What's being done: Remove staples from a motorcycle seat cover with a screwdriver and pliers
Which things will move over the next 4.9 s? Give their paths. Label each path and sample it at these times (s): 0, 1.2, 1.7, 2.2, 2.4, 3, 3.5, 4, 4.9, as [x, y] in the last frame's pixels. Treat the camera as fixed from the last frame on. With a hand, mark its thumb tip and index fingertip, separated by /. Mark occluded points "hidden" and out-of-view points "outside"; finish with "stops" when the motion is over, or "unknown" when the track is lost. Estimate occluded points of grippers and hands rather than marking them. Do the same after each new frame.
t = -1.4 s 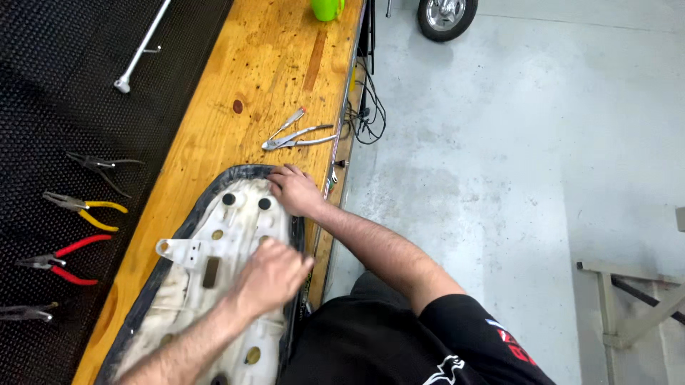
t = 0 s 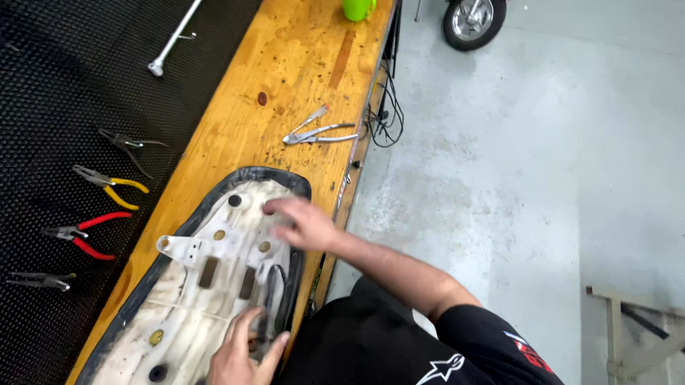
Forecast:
motorcycle seat with white base and black cover: [193, 315] [180, 296] [172, 299] [170, 283] [180, 276] [182, 283] stops
small clear-handled screwdriver: [311, 118] [311, 118] [311, 118] [311, 118] [306, 124] [304, 180] [300, 176] stops
black seat strap: [275, 294] [265, 224] [258, 266] [242, 268] stops
left hand: [285, 335]/[261, 308] [266, 246]/[262, 246] [260, 270]/[255, 273] [234, 199]/[218, 190] [251, 190]/[240, 180] [264, 183]/[254, 193] [270, 183]/[261, 195] stops
right hand: [270, 230]/[264, 209] [264, 212]/[264, 188] [331, 143]/[327, 134] [319, 122]/[313, 111] [311, 123]/[309, 117] [313, 183]/[307, 177] [303, 179]/[308, 176] [301, 175]/[306, 170] [307, 178]/[300, 168]

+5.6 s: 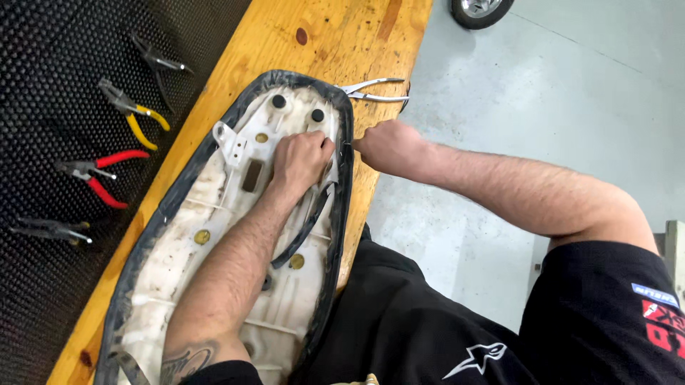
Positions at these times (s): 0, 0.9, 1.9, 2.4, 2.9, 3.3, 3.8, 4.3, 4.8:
small clear-handled screwdriver: [359, 144] [362, 154] [365, 161] [362, 152] [360, 159] [355, 162] [365, 166] [353, 160] [357, 172]
right hand: [366, 152]/[373, 153] [364, 164]/[356, 151] [373, 170]/[362, 161] [365, 154]/[366, 149] [363, 163]/[368, 167] [355, 166]/[355, 171] [371, 167]/[362, 162] [360, 160]/[359, 166] [370, 178]/[360, 175]

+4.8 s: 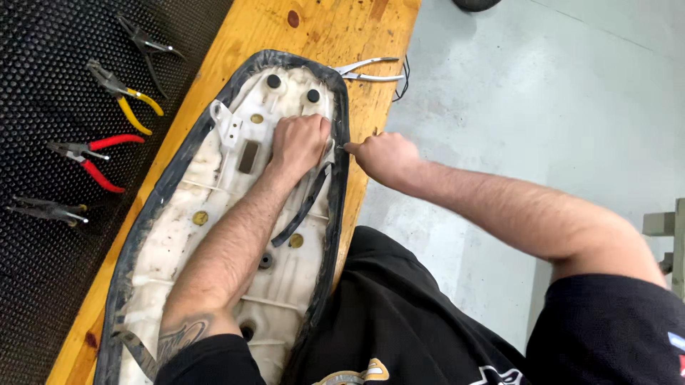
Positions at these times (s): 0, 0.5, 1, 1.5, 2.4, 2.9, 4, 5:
small clear-handled screwdriver: [352, 150] [350, 147] [343, 142] [353, 152] [363, 140] [353, 148] [346, 141] [356, 148]
right hand: [366, 157]/[356, 155] [357, 153]/[348, 149] [355, 140]/[361, 150] [369, 158]/[354, 151] [371, 142]/[361, 141] [364, 149]/[357, 151] [358, 140]/[368, 151] [365, 156]/[354, 152]

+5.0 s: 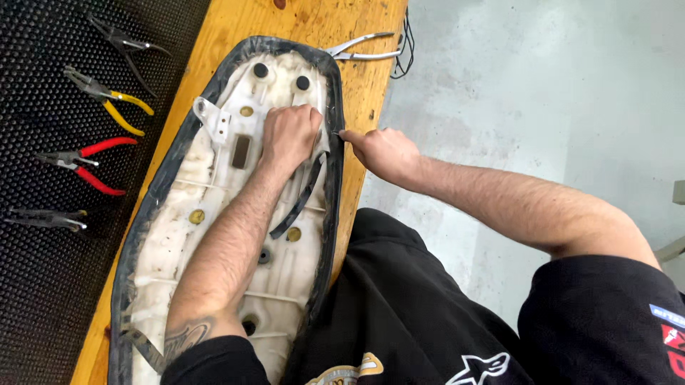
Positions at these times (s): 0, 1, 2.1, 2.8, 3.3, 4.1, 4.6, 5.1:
small clear-handled screwdriver: [349, 138] [348, 136] [348, 181] [512, 314] outside [341, 149] [337, 145] [337, 133]
black seat strap: [302, 200] [302, 200] [302, 200] hidden hidden [243, 233] [252, 229] [258, 218]
left hand: [317, 111]/[310, 126] [316, 114]/[308, 125] [340, 132]/[339, 134] [323, 151]/[317, 139] [327, 140]/[320, 139] [314, 172]/[311, 167] [318, 170]/[319, 170] [327, 164]/[314, 181]
right hand: [358, 145]/[347, 142] [356, 140]/[346, 136] [348, 186]/[340, 171] outside/[413, 281] outside/[428, 334] [337, 154]/[327, 134] [338, 150]/[332, 142] [325, 147]/[333, 143]

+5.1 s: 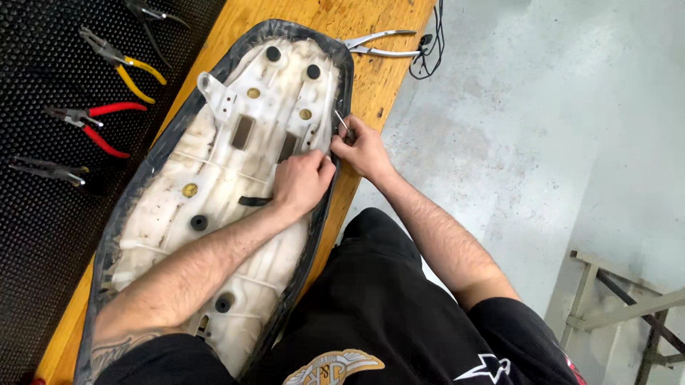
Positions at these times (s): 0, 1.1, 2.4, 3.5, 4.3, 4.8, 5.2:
motorcycle seat with white base and black cover: [219, 203] [240, 201] [237, 198] [242, 201] stops
small clear-handled screwdriver: [347, 127] [363, 121] [367, 149] [355, 153] [367, 161] [361, 154] [369, 152]
black seat strap: [255, 201] [307, 383] [262, 185] stops
left hand: [330, 157]/[316, 173] outside [355, 192]/[330, 118] [359, 195]/[334, 121] stops
right hand: [333, 140]/[341, 137] [353, 132]/[361, 133] [375, 148]/[379, 150] [364, 151]/[379, 163] [375, 167]/[374, 166] [368, 156]/[382, 156] [373, 155]/[367, 155]

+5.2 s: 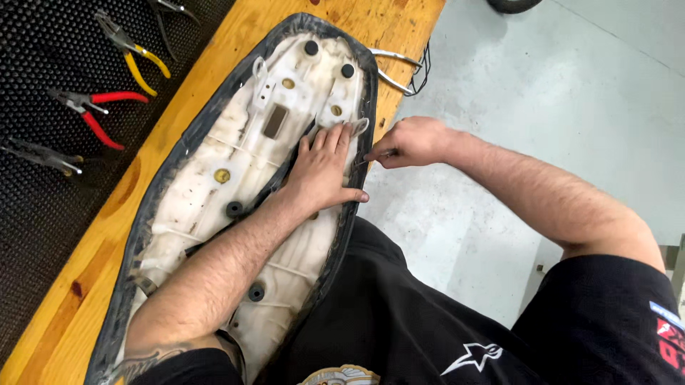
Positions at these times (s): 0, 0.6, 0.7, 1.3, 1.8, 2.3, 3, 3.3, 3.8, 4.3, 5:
small clear-handled screwdriver: [378, 156] [374, 159] [379, 151] [375, 150] [376, 157] [375, 157] [372, 122] [375, 124] [380, 129] [366, 120] [381, 128]
left hand: [368, 199]/[348, 125] [370, 197]/[347, 124] [370, 196]/[347, 124] [370, 199]/[349, 126] [369, 204]/[348, 127] [366, 201]/[346, 125] [363, 181]/[342, 121] [388, 159]/[383, 141] [366, 103]/[378, 119] [364, 106]/[370, 121] [365, 109]/[379, 119]
right hand: [381, 160]/[375, 160] [381, 159]/[386, 163] [384, 153]/[391, 156] [382, 153]/[379, 156] [384, 163]/[379, 160] [381, 163]/[375, 158] [383, 124]/[388, 127] [384, 128]/[392, 133] [388, 131]/[382, 129] [381, 120]/[382, 124] [390, 130]/[379, 128]

